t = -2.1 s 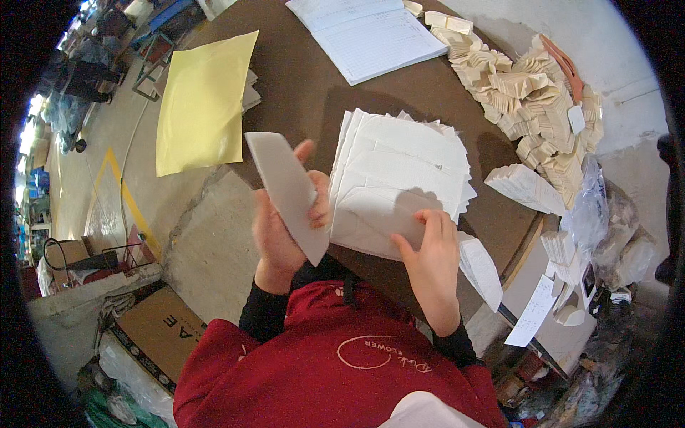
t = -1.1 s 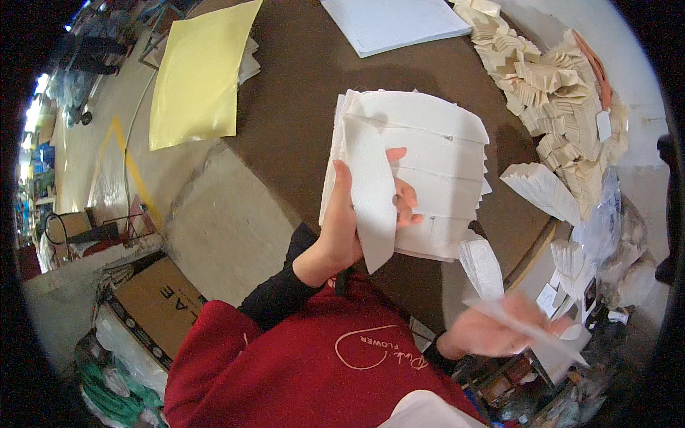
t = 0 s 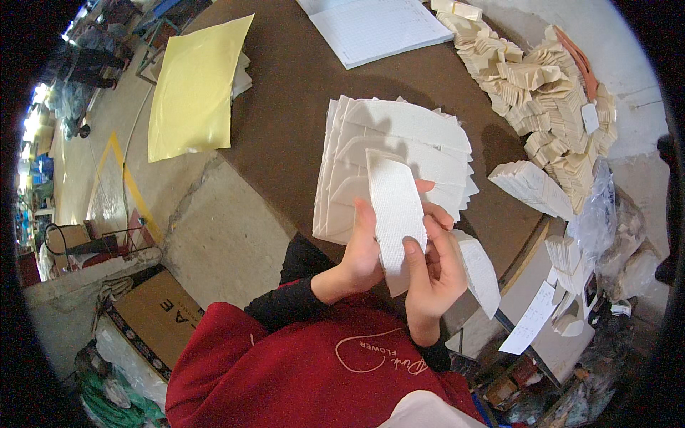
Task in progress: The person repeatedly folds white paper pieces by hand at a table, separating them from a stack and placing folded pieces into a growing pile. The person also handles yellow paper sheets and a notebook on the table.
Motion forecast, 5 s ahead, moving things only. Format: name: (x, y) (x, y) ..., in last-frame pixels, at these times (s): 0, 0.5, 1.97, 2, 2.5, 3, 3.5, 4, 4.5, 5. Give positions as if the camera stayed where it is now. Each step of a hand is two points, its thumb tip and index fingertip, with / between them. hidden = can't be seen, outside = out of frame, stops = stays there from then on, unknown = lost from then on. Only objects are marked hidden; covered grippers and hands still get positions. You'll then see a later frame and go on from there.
small bunch of white curved paper pieces: (396, 219) (351, 194) (280, 190) (282, 193) (391, 278) (395, 276) (311, 205) (324, 206) (324, 200) (339, 202)
white curved paper piece: (407, 199) (407, 199) (407, 199) (407, 199) (397, 200) (231, 346) (323, 208) (317, 215) hidden hidden
left hand: (347, 192)/(431, 181) (341, 184)/(379, 154) (303, 184)/(301, 144) (312, 189)/(308, 148) (395, 275)/(421, 258) (398, 277)/(424, 255) (257, 205)/(331, 142) (288, 203)/(333, 143) (329, 187)/(349, 157) (363, 198)/(376, 176)
right hand: (406, 241)/(425, 218) (375, 243)/(408, 206) (430, 233)/(454, 215) (432, 233)/(454, 216) (449, 220)/(460, 233) (295, 372)/(294, 360) (399, 263)/(382, 280) (380, 260)/(378, 278) (450, 192)/(470, 171) (444, 169)/(469, 186)

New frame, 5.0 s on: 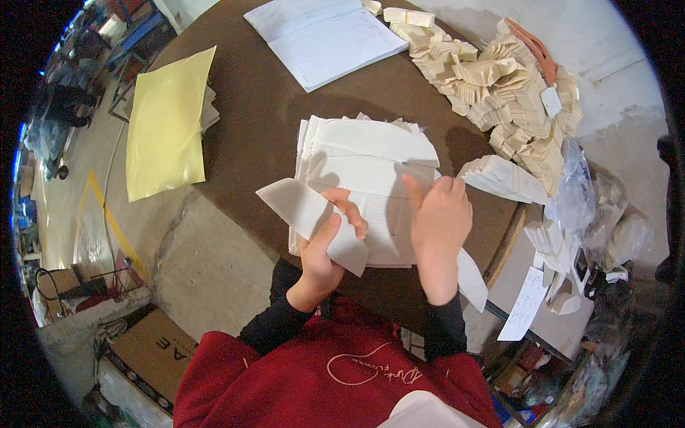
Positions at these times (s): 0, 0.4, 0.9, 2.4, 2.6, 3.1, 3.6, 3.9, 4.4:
small bunch of white curved paper pieces: (312, 223) (312, 222) (291, 221) (312, 223) stops
white curved paper piece: (375, 174) (364, 176) (333, 219) hidden hidden hidden hidden hidden hidden
white curved paper piece: (379, 140) (379, 140) (379, 140) (379, 140) (376, 141) (382, 142) (381, 142) (378, 140) (446, 107)
left hand: (335, 215)/(344, 193) (330, 214)/(342, 196) (249, 240)/(314, 180) (317, 204)/(331, 198) (323, 206)/(334, 198) (324, 204)/(332, 193) (321, 208)/(330, 197) (321, 209)/(330, 198) (326, 205)/(336, 193)
right hand: (411, 177)/(439, 189) (403, 193)/(424, 209) (391, 260)/(374, 266) (423, 154)/(437, 137) (424, 161)/(438, 146) (415, 160)/(437, 135) (414, 175)/(417, 138) (414, 164)/(405, 135) (458, 119)/(449, 111)

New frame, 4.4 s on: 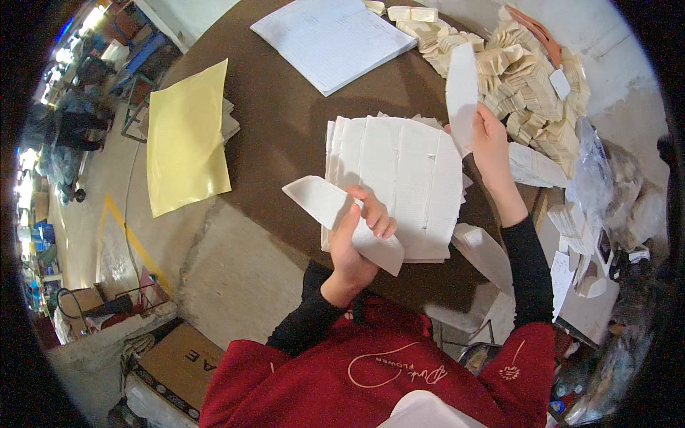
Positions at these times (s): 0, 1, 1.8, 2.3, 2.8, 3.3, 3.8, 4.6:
small bunch of white curved paper pieces: (344, 220) (356, 212) (340, 218) (486, 253) (489, 257) hidden hidden hidden
white curved paper piece: (461, 98) (590, 139) hidden hidden hidden hidden hidden hidden
thick stack of white curved paper pieces: (484, 256) (484, 256) (484, 256) (484, 256) (484, 256) (494, 264) (481, 257) (464, 273)
left hand: (356, 205)/(365, 192) (347, 205)/(377, 170) (332, 216)/(359, 189) (458, 270)/(428, 196) (481, 259)/(490, 231) (465, 265)/(494, 242) (456, 256)/(483, 238) (434, 285)/(452, 277)
right hand: (474, 110)/(464, 102) (568, 176)/(565, 151) (381, 267)/(380, 237) (512, 279)/(515, 260) (507, 282)/(511, 267) (481, 286)/(506, 254) (477, 279)/(499, 249) (457, 283)/(482, 261)

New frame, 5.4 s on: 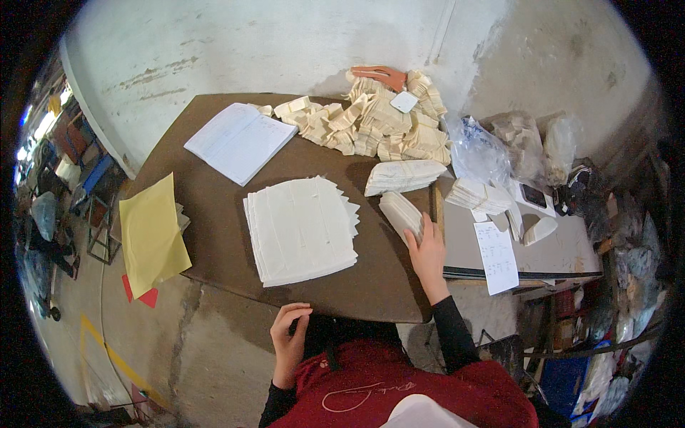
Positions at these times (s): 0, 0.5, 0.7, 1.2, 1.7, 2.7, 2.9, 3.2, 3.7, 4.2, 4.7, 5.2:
left hand: (306, 315)/(309, 310) (319, 312)/(325, 310) (318, 317)/(322, 312) (316, 323)/(320, 321) (307, 311)/(311, 307) (390, 345)/(397, 342) (402, 372)/(411, 368) (392, 378)/(400, 372) (384, 370)/(410, 367) (387, 366)/(412, 355) (386, 368)/(390, 370) (386, 354)/(391, 351)
right hand: (409, 229)/(426, 215) (426, 232)/(448, 214) (468, 274)/(495, 258) (403, 371)/(400, 368) (405, 375)/(405, 373) (384, 402)/(387, 392) (392, 395)/(392, 385) (390, 396)/(391, 390) (388, 399)/(388, 390) (392, 397)/(393, 393) (393, 402)/(391, 399) (394, 408)/(388, 401)

